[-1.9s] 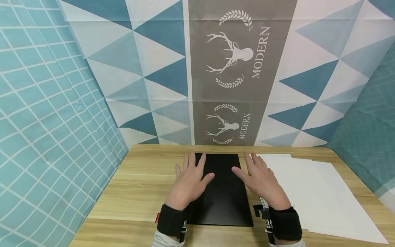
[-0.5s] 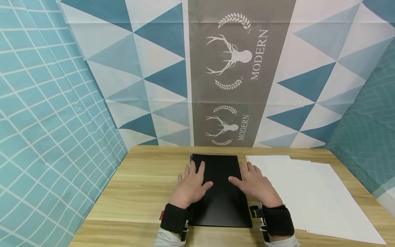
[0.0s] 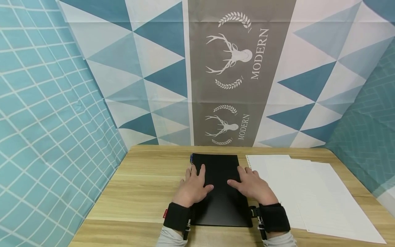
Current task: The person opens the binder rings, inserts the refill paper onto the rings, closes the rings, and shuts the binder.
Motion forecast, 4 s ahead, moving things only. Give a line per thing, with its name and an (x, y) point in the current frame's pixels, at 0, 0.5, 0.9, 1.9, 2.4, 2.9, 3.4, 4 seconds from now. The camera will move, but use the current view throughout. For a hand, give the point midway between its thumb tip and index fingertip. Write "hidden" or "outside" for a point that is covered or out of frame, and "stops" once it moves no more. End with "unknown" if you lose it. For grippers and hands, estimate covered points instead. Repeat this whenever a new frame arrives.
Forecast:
left hand: (204, 177) (206, 182) (208, 186) (212, 193) stops
right hand: (231, 176) (230, 179) (230, 181) (235, 186) stops

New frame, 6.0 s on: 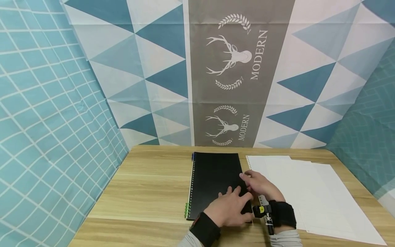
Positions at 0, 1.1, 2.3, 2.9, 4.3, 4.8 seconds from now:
black ring binder: (217, 186) (217, 186) (217, 185) (216, 183) (205, 183) (197, 182)
left hand: (252, 208) (244, 195) (242, 188) (226, 176) (168, 165) (148, 169)
right hand: (240, 177) (235, 182) (234, 188) stops

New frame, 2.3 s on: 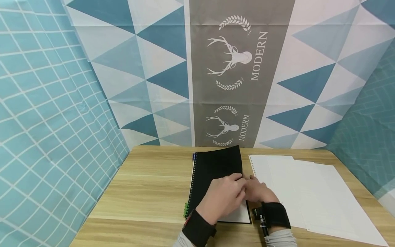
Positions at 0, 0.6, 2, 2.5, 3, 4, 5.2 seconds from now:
black ring binder: (217, 185) (216, 183) (206, 183) (198, 182) (192, 184) stops
left hand: (242, 188) (227, 175) (170, 165) (149, 168) (126, 179) (133, 198) (178, 177)

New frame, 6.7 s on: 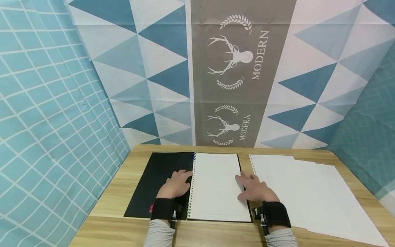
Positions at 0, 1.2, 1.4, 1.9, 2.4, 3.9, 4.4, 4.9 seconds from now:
left hand: (188, 180) (194, 169) (194, 172) (191, 182) (193, 186) (182, 200) (182, 202) (180, 203)
right hand: (235, 189) (234, 187) (234, 188) (231, 188) (231, 189) (191, 204) (189, 206) (189, 206)

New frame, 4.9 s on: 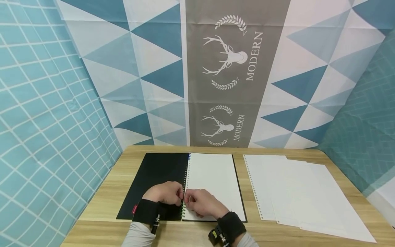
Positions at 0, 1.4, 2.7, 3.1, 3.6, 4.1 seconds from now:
left hand: (175, 204) (178, 207) (178, 214) stops
right hand: (183, 208) (182, 209) (181, 216) stops

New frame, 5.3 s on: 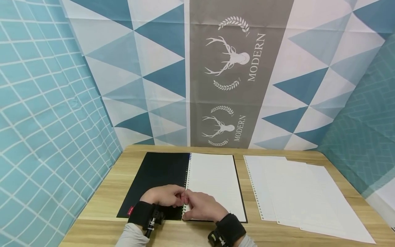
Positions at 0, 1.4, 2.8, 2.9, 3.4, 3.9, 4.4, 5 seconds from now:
right hand: (180, 214) (178, 213) (178, 213) (177, 213) (180, 207) stops

